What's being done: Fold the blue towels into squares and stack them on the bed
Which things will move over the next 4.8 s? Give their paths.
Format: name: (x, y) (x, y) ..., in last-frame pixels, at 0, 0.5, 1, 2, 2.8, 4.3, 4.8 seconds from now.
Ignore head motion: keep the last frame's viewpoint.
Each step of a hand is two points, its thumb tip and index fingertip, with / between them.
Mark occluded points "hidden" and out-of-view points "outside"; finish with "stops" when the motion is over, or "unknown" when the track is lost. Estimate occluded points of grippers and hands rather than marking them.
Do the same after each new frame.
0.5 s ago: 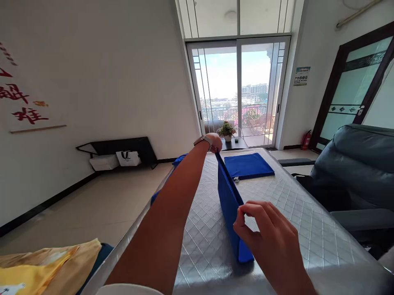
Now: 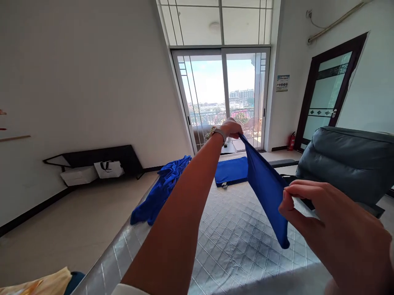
blue folded towel: (267, 187) (228, 226) (223, 228) stops
right hand: (287, 199)/(286, 199) (186, 269)/(186, 274) (182, 275)/(180, 273) (244, 190)/(246, 188) (239, 196)/(238, 190) (240, 199)/(241, 191) (238, 200)/(239, 192)

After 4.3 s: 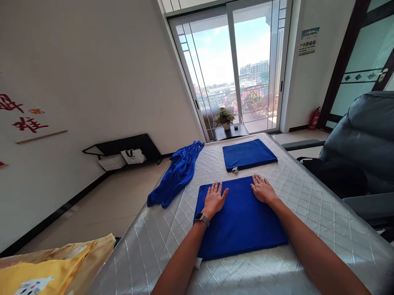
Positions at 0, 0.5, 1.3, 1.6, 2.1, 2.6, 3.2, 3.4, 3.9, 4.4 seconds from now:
left hand: (227, 191)/(222, 183) (206, 195)/(202, 187) (257, 196)/(251, 185) (247, 198)/(241, 188) (205, 215)/(198, 204) (238, 195)/(232, 185) (211, 190)/(205, 183) (208, 190)/(203, 184) (265, 216)/(262, 200) (206, 245)/(199, 225)
right hand: (251, 185)/(252, 176) (250, 186)/(251, 177) (250, 189)/(250, 179) (249, 186)/(251, 177) (250, 187)/(251, 178) (249, 187)/(251, 178) (249, 186)/(251, 177) (249, 187)/(251, 178) (263, 219)/(260, 203) unknown

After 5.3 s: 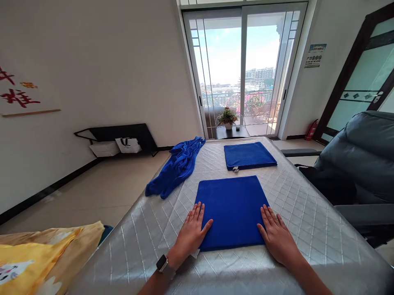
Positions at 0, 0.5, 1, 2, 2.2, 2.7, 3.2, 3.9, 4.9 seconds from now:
left hand: (211, 222)/(204, 205) (205, 230)/(197, 211) (250, 209)/(246, 195) (212, 196)/(206, 186) (213, 197)/(207, 187) (208, 195)/(202, 187) (260, 183)/(256, 178) (212, 188)/(205, 181) (212, 188)/(205, 180)
right hand: (258, 225)/(260, 209) (253, 203)/(255, 191) (252, 195)/(254, 185) (248, 185)/(250, 177) (248, 184)/(251, 176) (248, 183)/(251, 176) (252, 188)/(250, 177) (249, 184)/(251, 176) unknown

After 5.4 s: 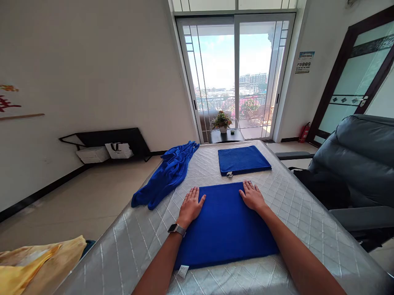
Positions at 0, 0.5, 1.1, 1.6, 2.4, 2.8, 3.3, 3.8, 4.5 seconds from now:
left hand: (205, 196)/(198, 188) (222, 198)/(218, 189) (221, 194)/(216, 186) (205, 195)/(198, 188) (205, 195)/(197, 187) (238, 198)/(233, 188) (225, 204)/(219, 193) (205, 205)/(196, 195) (205, 205)/(196, 195)

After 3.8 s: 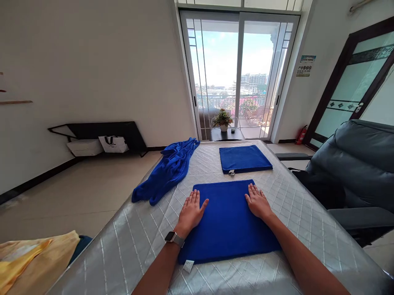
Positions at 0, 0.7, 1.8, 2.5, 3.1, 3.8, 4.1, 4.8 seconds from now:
left hand: (208, 201)/(198, 191) (208, 202)/(198, 192) (212, 219)/(205, 204) (208, 221)/(199, 206) (252, 235)/(246, 214) (210, 249)/(203, 225) (210, 250)/(203, 225) (257, 247)/(252, 221)
right hand: (246, 195)/(249, 186) (246, 203)/(250, 192) (247, 204)/(250, 192) (254, 221)/(256, 206) (255, 221)/(256, 206) (255, 232)/(258, 214) stops

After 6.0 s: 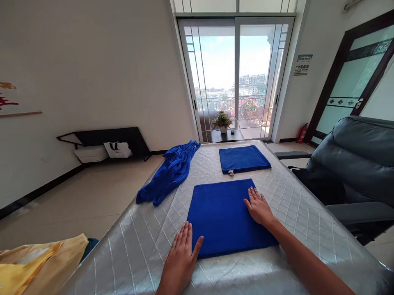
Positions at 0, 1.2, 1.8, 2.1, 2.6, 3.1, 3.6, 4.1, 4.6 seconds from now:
left hand: (201, 239)/(191, 222) (203, 204)/(195, 194) (203, 204)/(196, 194) (203, 203)/(196, 193) (252, 187)/(248, 180) (210, 192)/(204, 185) (210, 192)/(203, 185) (209, 192)/(202, 184) (214, 191)/(211, 184)
right hand: (245, 199)/(249, 189) (247, 200)/(250, 190) (243, 185)/(245, 177) stops

